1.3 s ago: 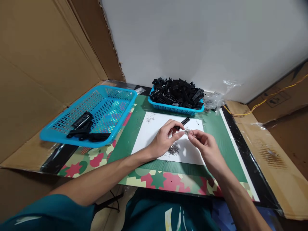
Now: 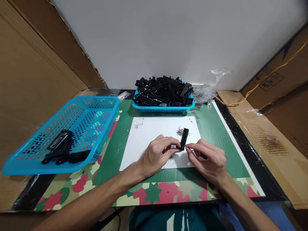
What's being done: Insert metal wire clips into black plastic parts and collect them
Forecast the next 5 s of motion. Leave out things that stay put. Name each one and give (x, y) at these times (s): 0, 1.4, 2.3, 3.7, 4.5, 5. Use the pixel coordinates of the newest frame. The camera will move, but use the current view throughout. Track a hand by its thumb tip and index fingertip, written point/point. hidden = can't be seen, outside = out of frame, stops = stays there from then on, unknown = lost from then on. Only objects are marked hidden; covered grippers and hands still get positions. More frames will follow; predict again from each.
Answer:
black plastic part: (184, 139) (187, 141) (187, 141) (189, 143) (187, 149) (185, 149)
thin metal pin tool: hidden hidden hidden hidden (192, 143) (192, 134)
left hand: (177, 147)/(180, 147) (179, 150)/(182, 152) (180, 151)/(182, 150) stops
right hand: (190, 148)/(184, 150) (190, 153)/(184, 155) (190, 153)/(185, 154) (193, 154)/(187, 151) (197, 143)/(189, 142) (185, 140)/(186, 142)

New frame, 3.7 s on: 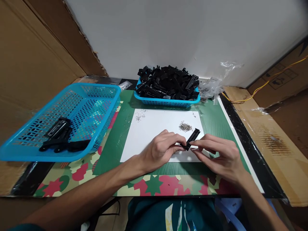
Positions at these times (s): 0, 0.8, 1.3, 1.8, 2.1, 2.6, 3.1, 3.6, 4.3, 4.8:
black plastic part: (193, 137) (190, 143) (188, 144) (185, 143) (186, 143) (185, 131) (151, 91) (165, 84) (166, 88) hidden
thin metal pin tool: hidden (195, 138) (196, 128) (196, 131) (196, 131) (208, 115) (198, 117) (199, 117) (199, 120) hidden
left hand: (184, 146)/(186, 146) (184, 146)/(186, 142) (184, 147)/(186, 143) (185, 147)/(183, 147) (185, 147)/(184, 145) (177, 133)/(176, 132) (160, 89)/(158, 90) (172, 83)/(171, 82) (168, 88)/(171, 85) (78, 119)/(69, 122)
right hand: (197, 149)/(191, 146) (201, 138)/(193, 136) (189, 134)/(189, 136) (189, 136)/(189, 140) (190, 136)/(189, 139) (208, 114)/(203, 120) (199, 116)/(195, 123) (200, 115)/(196, 123) (200, 116)/(196, 123) (201, 120)/(197, 125)

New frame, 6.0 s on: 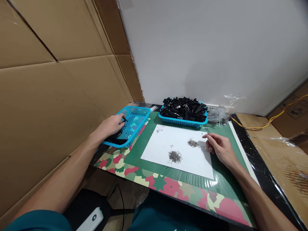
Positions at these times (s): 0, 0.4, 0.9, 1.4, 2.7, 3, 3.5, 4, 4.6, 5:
black plastic part: hidden (165, 122) (183, 137) (190, 136) (191, 152) (190, 152) (190, 151) (191, 151) (191, 150) (188, 142)
thin metal pin tool: hidden hidden hidden hidden (206, 152) (203, 151) (202, 150) (209, 141) (205, 144) (206, 139)
right hand: (206, 135)/(203, 138) (202, 139)/(198, 140) (203, 142)/(202, 145) (196, 142)/(196, 145) (199, 152)/(199, 155) (198, 150)/(198, 154) (198, 150)/(198, 155) (203, 143)/(203, 144) (199, 144)/(202, 149) (202, 139)/(200, 141)

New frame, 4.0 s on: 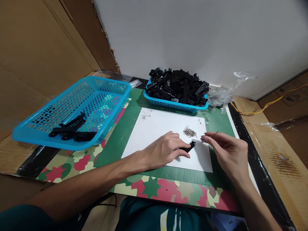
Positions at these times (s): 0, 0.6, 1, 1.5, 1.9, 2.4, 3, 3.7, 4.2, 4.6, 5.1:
black plastic part: (189, 147) (189, 145) (187, 137) (172, 117) (174, 118) (178, 121) (179, 131) (184, 125) (180, 126) (181, 124) (186, 125)
thin metal pin tool: (212, 134) (206, 137) (210, 133) hidden hidden hidden hidden hidden (187, 145) (189, 142) (192, 141)
left hand: (190, 154)/(192, 150) (187, 150)/(192, 148) (186, 137)/(189, 134) (174, 120)/(173, 119) (176, 122)/(180, 121) (178, 126)/(181, 126) (185, 131)/(181, 139) (184, 134)/(185, 137) (182, 130)/(179, 136) (181, 129)/(184, 134) (187, 140)/(180, 125)
right hand: (205, 137)/(203, 138) (199, 138)/(202, 143) (205, 134)/(202, 135) (178, 145)/(176, 147) (179, 143)/(178, 147) (186, 140)/(184, 144) (187, 131)/(182, 130) (188, 134)/(186, 135) (185, 139)/(182, 137) (189, 138)/(185, 138) (189, 138)/(185, 139)

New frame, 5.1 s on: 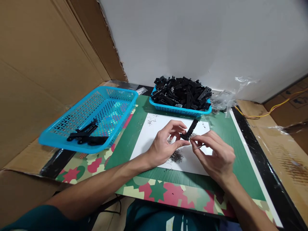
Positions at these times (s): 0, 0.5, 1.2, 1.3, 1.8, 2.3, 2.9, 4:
black plastic part: (191, 129) (193, 131) (192, 145) (192, 147) (195, 151) (189, 152) (188, 149) (181, 75)
thin metal pin tool: (197, 144) hidden hidden hidden hidden (202, 138) (198, 140) (227, 135)
left hand: (192, 143)/(185, 128) (192, 142)/(192, 129) (196, 151)/(196, 142) (194, 152)/(194, 145) (191, 153)/(191, 152) (190, 154)/(189, 153) (184, 152)/(185, 151) (187, 75)/(186, 75)
right hand: (194, 142)/(191, 142) (193, 144)/(190, 144) (200, 149)/(196, 150) (200, 150)/(196, 151) (207, 142)/(201, 139) (193, 143)/(196, 145) (195, 144)/(194, 147) (226, 137)/(221, 139)

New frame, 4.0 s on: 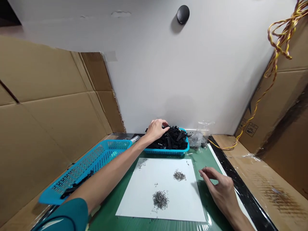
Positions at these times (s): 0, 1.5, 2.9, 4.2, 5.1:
black plastic part: hidden (101, 156) (161, 174) (169, 169) (170, 172)
left hand: (169, 127)/(169, 126) (104, 161)/(105, 161) (158, 160)/(160, 166) (170, 174)/(173, 170) (172, 178)/(172, 169)
right hand: (202, 172)/(202, 176) (193, 184)/(188, 185) (175, 193)/(173, 195) (176, 179)/(174, 181) (176, 184)/(170, 186)

